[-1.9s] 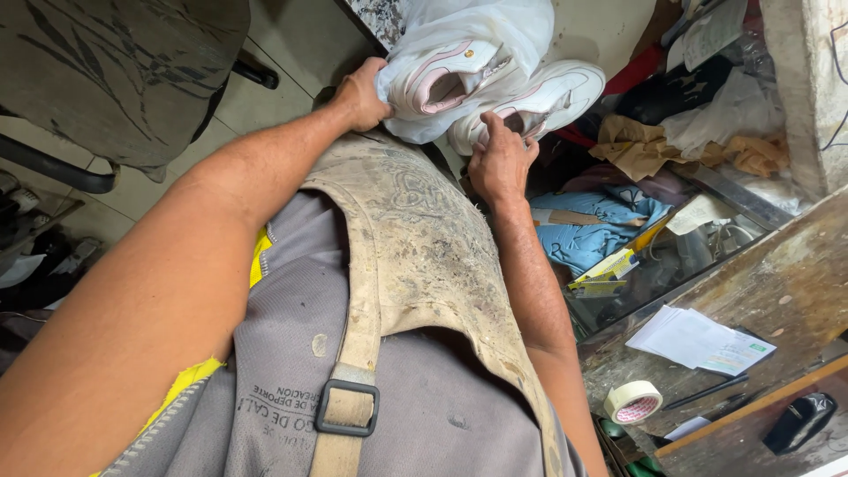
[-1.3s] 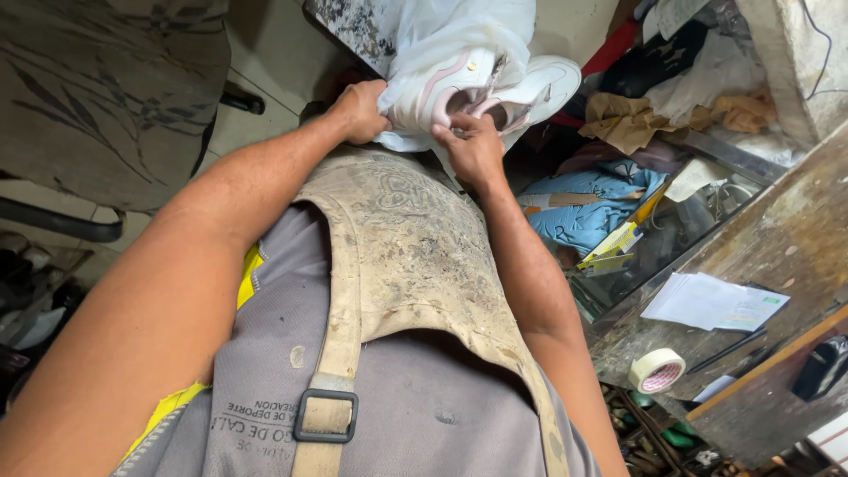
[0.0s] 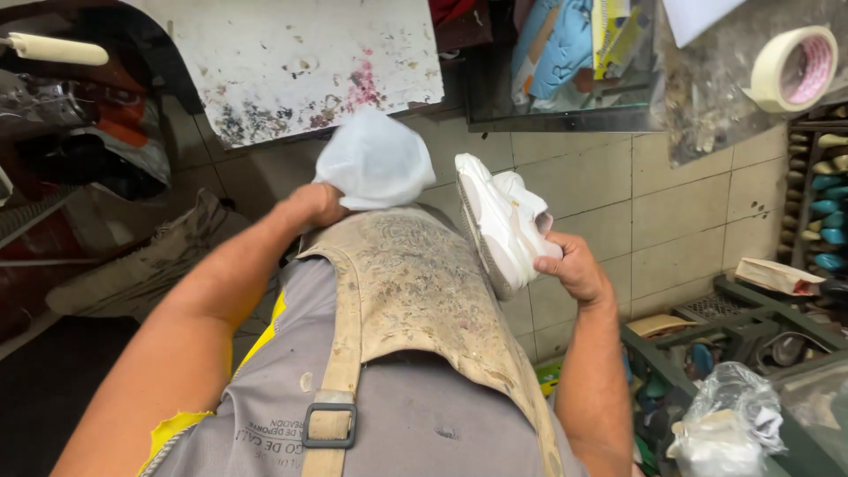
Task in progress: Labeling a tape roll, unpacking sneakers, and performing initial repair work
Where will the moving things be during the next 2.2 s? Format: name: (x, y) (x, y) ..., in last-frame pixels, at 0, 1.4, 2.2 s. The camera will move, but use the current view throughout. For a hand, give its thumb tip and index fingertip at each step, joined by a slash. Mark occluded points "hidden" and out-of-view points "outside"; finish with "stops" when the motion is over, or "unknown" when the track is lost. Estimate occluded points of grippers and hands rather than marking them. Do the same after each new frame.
pair of white and pink sneakers: (504, 223) hidden (545, 290)
white plastic bag: (374, 162) outside hidden
left hand: (352, 211)/(344, 198) outside outside

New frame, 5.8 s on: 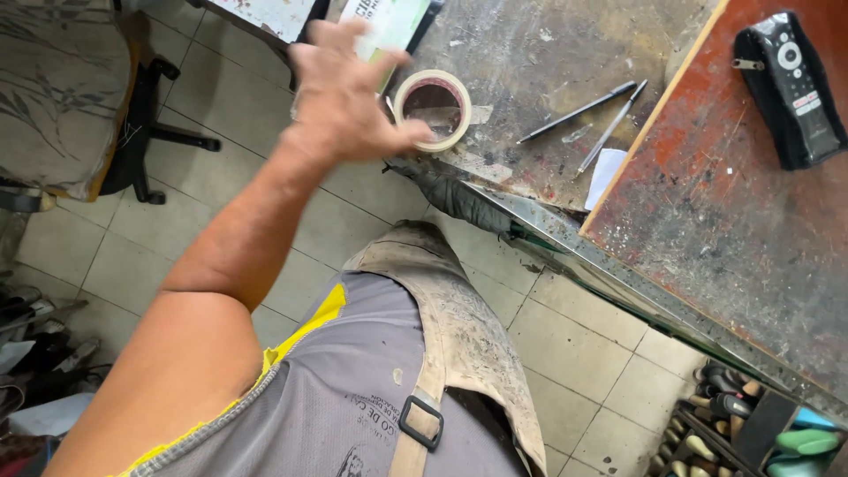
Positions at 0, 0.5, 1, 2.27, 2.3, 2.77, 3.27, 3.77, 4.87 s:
masking tape roll: (432, 110) (374, 19) (361, 17) hidden hidden hidden hidden hidden hidden
black pen: (578, 111) (578, 111) (642, 80) hidden hidden hidden hidden hidden hidden
left hand: (424, 130)/(397, 67) (376, 44)/(372, 33) (616, 118)/(637, 104) (551, 197)/(568, 178) (569, 225)/(587, 209) outside (648, 467)/(657, 454) outside outside

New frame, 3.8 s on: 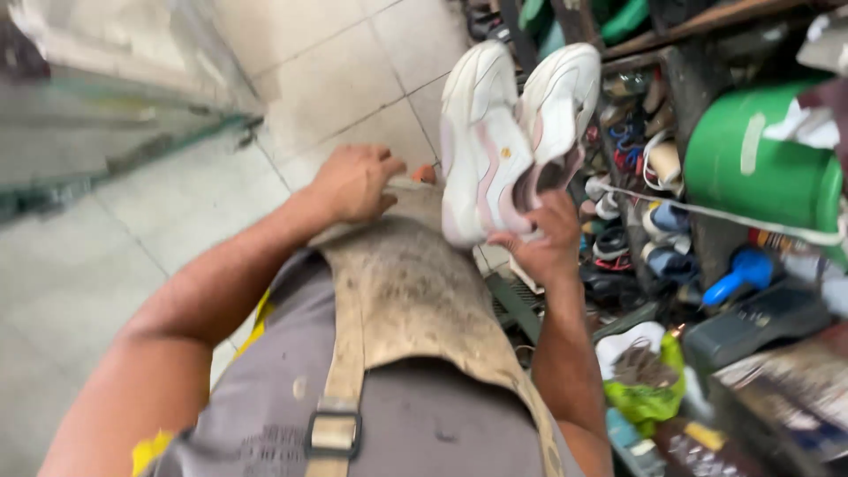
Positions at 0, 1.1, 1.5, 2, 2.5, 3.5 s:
pair of white and pink sneakers: (514, 139) outside (260, 71) (262, 310) (206, 410) outside
left hand: (394, 202)/(396, 175) (373, 207)/(353, 188) (103, 195)/(105, 188) (244, 326)/(192, 348) (175, 459)/(145, 463) outside
right hand: (487, 236)/(529, 231) (458, 128)/(485, 72) (411, 191)/(419, 124) (392, 352)/(373, 314) (294, 456)/(259, 423) outside

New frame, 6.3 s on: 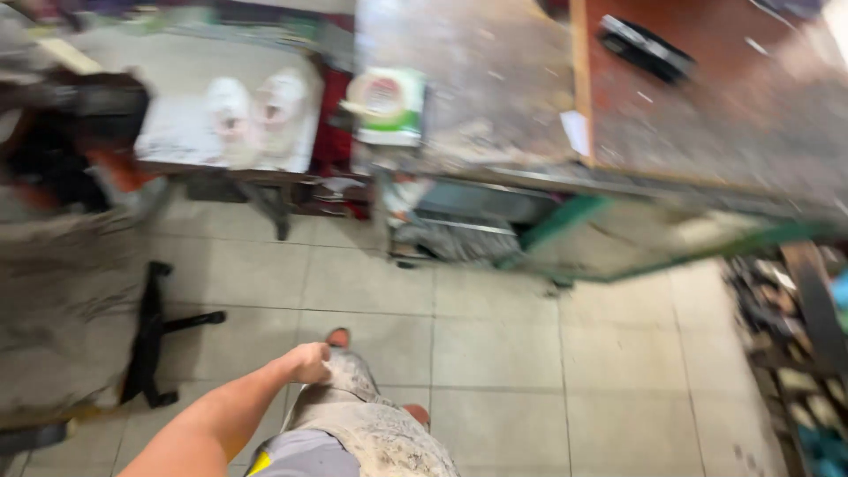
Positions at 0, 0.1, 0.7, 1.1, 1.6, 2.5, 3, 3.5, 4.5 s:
left hand: (325, 374)/(327, 360) (341, 377)/(337, 365) (519, 355)/(502, 347) (710, 305)/(700, 293) (697, 355)/(669, 348) (744, 190)/(722, 194) (754, 128)/(733, 134) (731, 119)/(712, 128) (710, 71)/(695, 85)
right hand: (464, 467)/(473, 453) (484, 474)/(492, 463) outside outside outside outside outside/(847, 78) (832, 36)/(822, 45) outside

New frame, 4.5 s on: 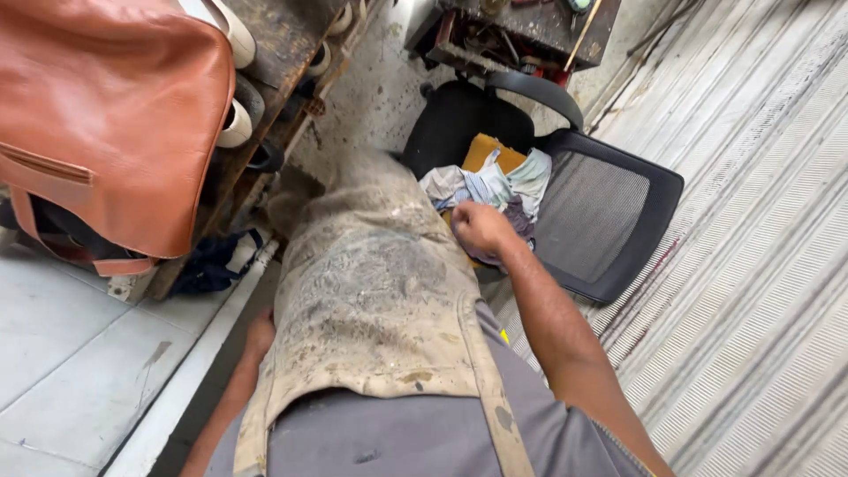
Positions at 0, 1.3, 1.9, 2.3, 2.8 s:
left hand: (284, 317)/(278, 309) (318, 183)/(310, 190) (368, 180)/(358, 181) (386, 175)/(382, 174) (388, 164)/(380, 168)
right hand: (458, 227)/(454, 221) (546, 106)/(544, 91) (553, 123)/(549, 100) (555, 115)/(556, 82) (543, 116)/(543, 79)

